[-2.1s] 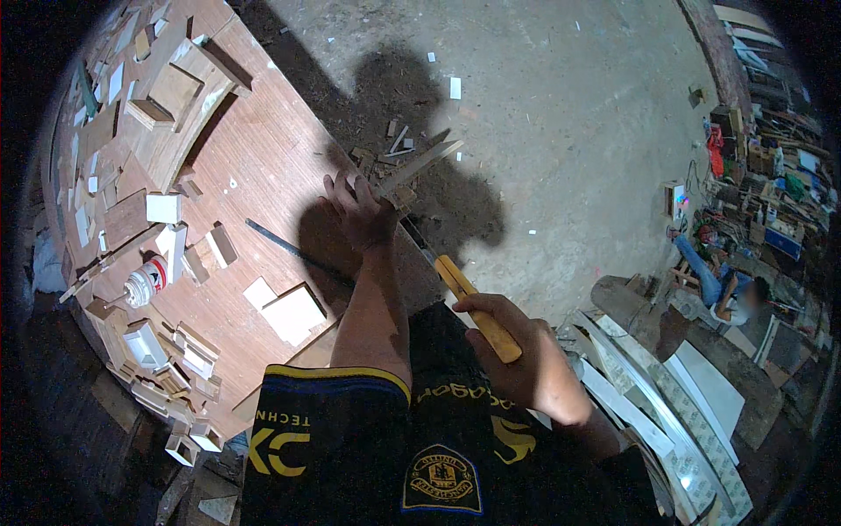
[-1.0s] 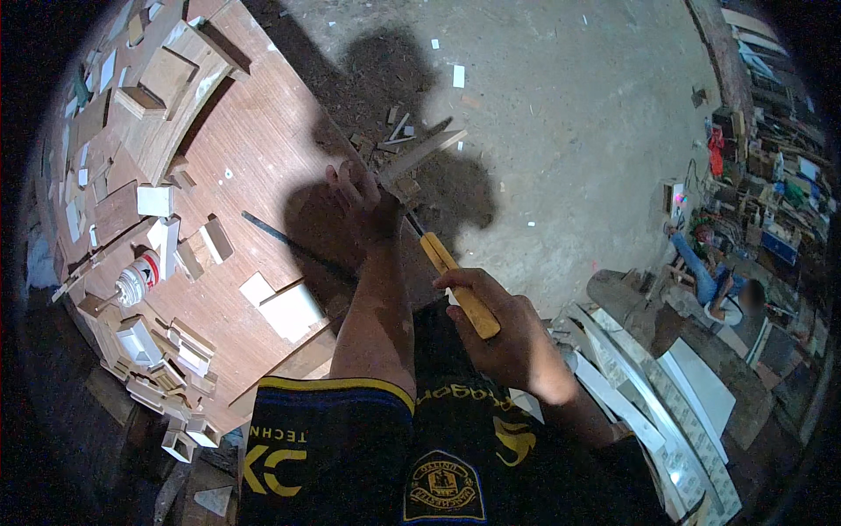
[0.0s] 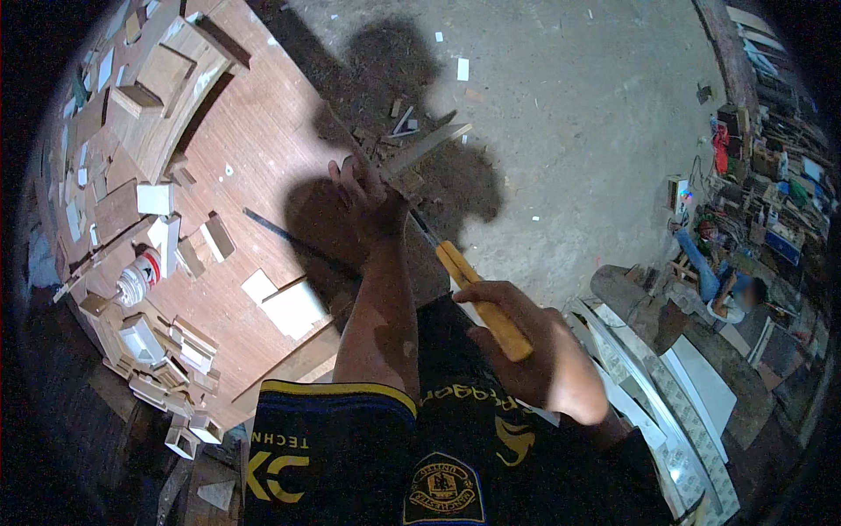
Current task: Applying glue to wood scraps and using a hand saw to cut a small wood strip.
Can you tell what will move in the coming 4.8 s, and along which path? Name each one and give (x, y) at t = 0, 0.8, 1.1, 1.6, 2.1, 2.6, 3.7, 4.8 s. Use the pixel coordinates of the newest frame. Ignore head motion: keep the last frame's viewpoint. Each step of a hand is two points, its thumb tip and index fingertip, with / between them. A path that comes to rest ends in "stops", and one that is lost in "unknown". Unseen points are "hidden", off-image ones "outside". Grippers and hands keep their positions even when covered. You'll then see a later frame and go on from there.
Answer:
hand saw with yellow handle: (449, 260) (450, 247) (453, 247) (451, 253) (455, 260) (461, 267) (471, 271) (457, 250)
left hand: (391, 167)/(360, 152) (395, 163)/(358, 152) (404, 169)/(361, 159) (386, 167)/(363, 158) (378, 168)/(371, 158) (391, 165)/(368, 169) (388, 166)/(371, 169) (388, 167)/(361, 157)
right hand: (477, 328)/(465, 293) (472, 310)/(463, 272) (475, 315)/(464, 280) (470, 320)/(461, 285) (481, 342)/(472, 300) (488, 345)/(480, 313) (500, 347)/(494, 314) (482, 320)/(477, 282)

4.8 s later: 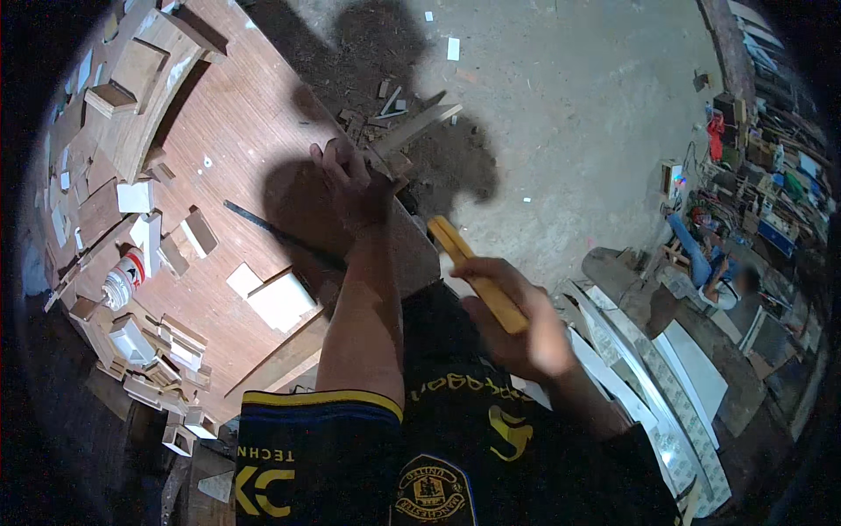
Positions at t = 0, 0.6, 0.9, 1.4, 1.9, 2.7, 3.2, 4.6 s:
hand saw with yellow handle: (449, 241) (456, 252) (447, 241) (439, 239) (433, 231) (431, 235) (441, 227) (457, 264)
long thin wood strip: (413, 129) (417, 130) (422, 128) (417, 128) (429, 131) (426, 128) (415, 119) (395, 129)
left hand: (378, 151)/(350, 141) (391, 147)/(354, 146) (396, 149)/(356, 142) (388, 151)/(352, 141) (367, 155)/(359, 156) (375, 153)/(353, 155) (382, 145)/(358, 152) (378, 153)/(350, 150)
right hand: (476, 315)/(470, 275) (472, 330)/(469, 285) (468, 322)/(462, 279) (455, 314)/(447, 277) (451, 305)/(444, 268) (456, 299)/(447, 268) (461, 304)/(451, 265) (493, 332)/(482, 300)

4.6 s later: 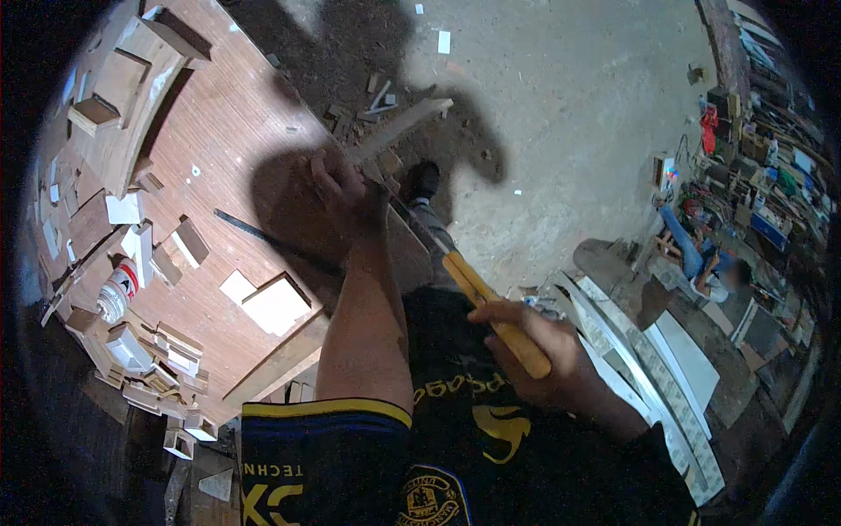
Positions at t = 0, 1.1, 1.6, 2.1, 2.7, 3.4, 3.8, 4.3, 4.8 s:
hand saw with yellow handle: (456, 267) (446, 243) (456, 254) (430, 241) (436, 230) (452, 257) (478, 266) (465, 262) (479, 272)
long thin wood strip: (397, 128) (421, 123) (410, 120) (413, 121) (419, 120) (411, 123) (417, 121) (431, 134) (436, 143)
left hand: (379, 151)/(350, 147) (372, 148)/(354, 144) (380, 146)/(350, 146) (386, 148)/(358, 144) (388, 147)/(352, 143) (380, 151)/(349, 150) (377, 152)/(354, 152) (355, 150)/(349, 144) (354, 154)/(347, 140)
right hand: (490, 332)/(479, 302) (480, 326)/(466, 297) (485, 337)/(475, 301) (467, 315)/(453, 283) (463, 307)/(452, 275) (487, 340)/(475, 307) (505, 330)/(500, 290) (494, 318)/(491, 285) (490, 325)/(497, 281)

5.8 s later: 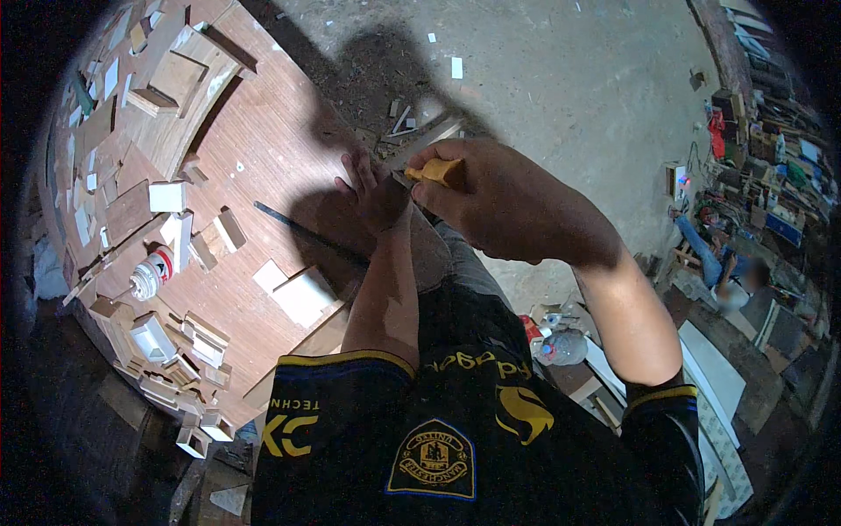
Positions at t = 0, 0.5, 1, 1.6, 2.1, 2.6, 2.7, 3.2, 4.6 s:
hand saw with yellow handle: (428, 172) (440, 199) (443, 206) (449, 215) (455, 232) (465, 232) (456, 240) (466, 238) (473, 242)
left hand: (403, 179)/(381, 167) (401, 163)/(387, 152) (392, 161)/(368, 145) (389, 160)/(371, 146) (390, 162)/(379, 161) (389, 163)/(380, 156) (387, 161)/(377, 157) (394, 158)/(382, 156) (395, 159)/(378, 150)
right hand: (425, 194)/(422, 176) (457, 226)/(447, 191) (458, 241)/(451, 204) (480, 267)/(465, 218) (491, 297)/(481, 241) (483, 302)/(470, 253) (480, 304)/(468, 259) (495, 296)/(491, 250) (505, 311)/(502, 247)

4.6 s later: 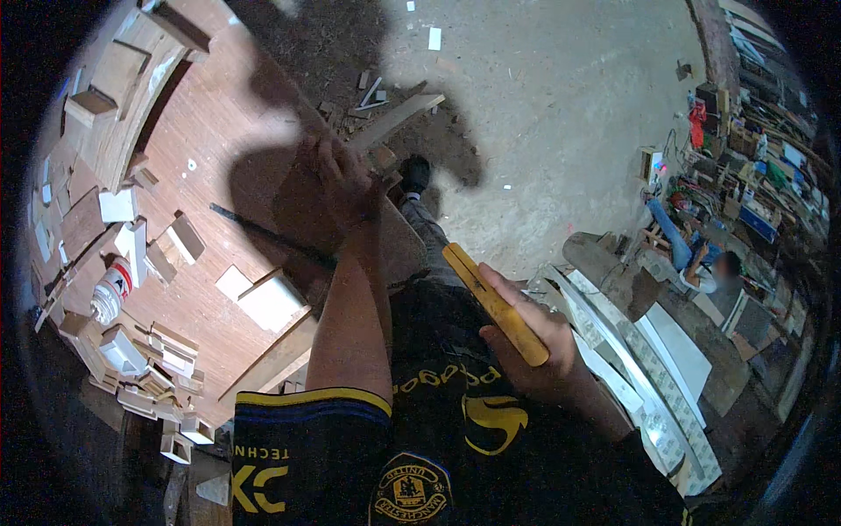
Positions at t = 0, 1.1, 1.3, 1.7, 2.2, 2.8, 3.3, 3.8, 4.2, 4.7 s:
hand saw with yellow handle: (457, 260) (454, 254) (443, 234) (434, 226) (426, 231) (449, 251) (441, 265) (467, 268) (452, 245) (445, 251)
long thin wood strip: (394, 121) (392, 122) (396, 119) (406, 122) (408, 124) (416, 117) (398, 125) (409, 119) stops
left hand: (363, 150)/(343, 139) (361, 156)/(350, 146) (361, 156)/(351, 149) (357, 149)/(346, 141) (343, 147)/(336, 150) (343, 143)/(328, 134) (346, 153)/(330, 153) (360, 153)/(336, 157) (346, 155)/(337, 156) (364, 153)/(327, 144)
right hand: (492, 335)/(491, 269) (484, 317)/(475, 259) (473, 294)/(468, 239) (454, 292)/(454, 234) (450, 298)/(448, 237) (481, 331)/(476, 264) (477, 340)/(470, 269) (497, 349)/(496, 277) (475, 321)/(470, 249) (483, 332)/(477, 264)

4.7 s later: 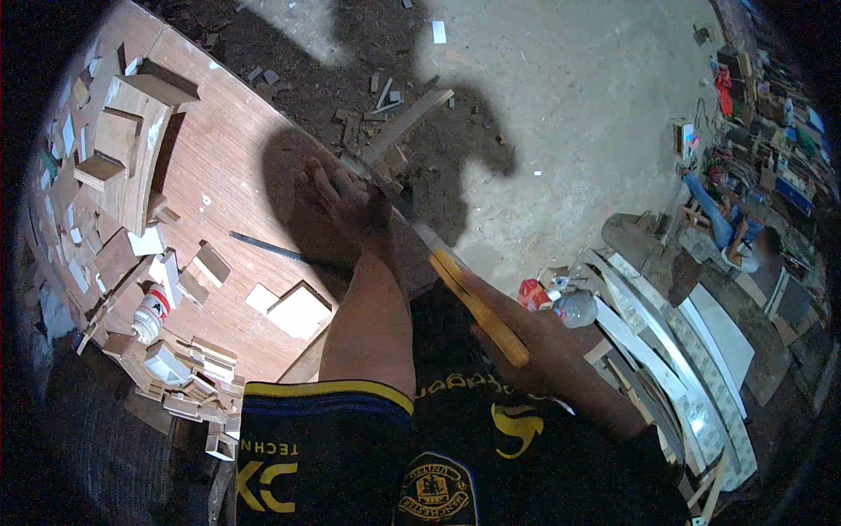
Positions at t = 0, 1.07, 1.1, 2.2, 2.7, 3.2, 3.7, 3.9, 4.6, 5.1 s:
hand saw with yellow handle: (442, 263) (423, 244) (429, 246) (452, 278) (463, 280) (468, 286) (490, 302) (549, 276) (546, 262) (554, 242)
long thin wood strip: (403, 125) (396, 126) (402, 123) (405, 126) (409, 123) (411, 125) (423, 138) stops
small cut wood piece: hidden hidden hidden hidden hidden hidden (340, 161) (333, 164) (345, 171) (386, 211)
left hand: (363, 167)/(329, 161) (366, 167)/(329, 160) (368, 166)/(330, 158) (374, 161)/(340, 162) (376, 154)/(352, 172) (353, 160)/(337, 163) (340, 159)/(333, 154) (332, 164)/(324, 156) (353, 170)/(334, 160) (384, 221)/(381, 214)
right hand: (486, 341)/(473, 275) (462, 313)/(453, 250) (470, 321)/(459, 258) (500, 365)/(488, 287) (505, 367)/(496, 287) (500, 365)/(504, 295) (518, 352)/(521, 323) (571, 352)/(586, 318) (571, 325)/(583, 297) (572, 312)/(586, 283)

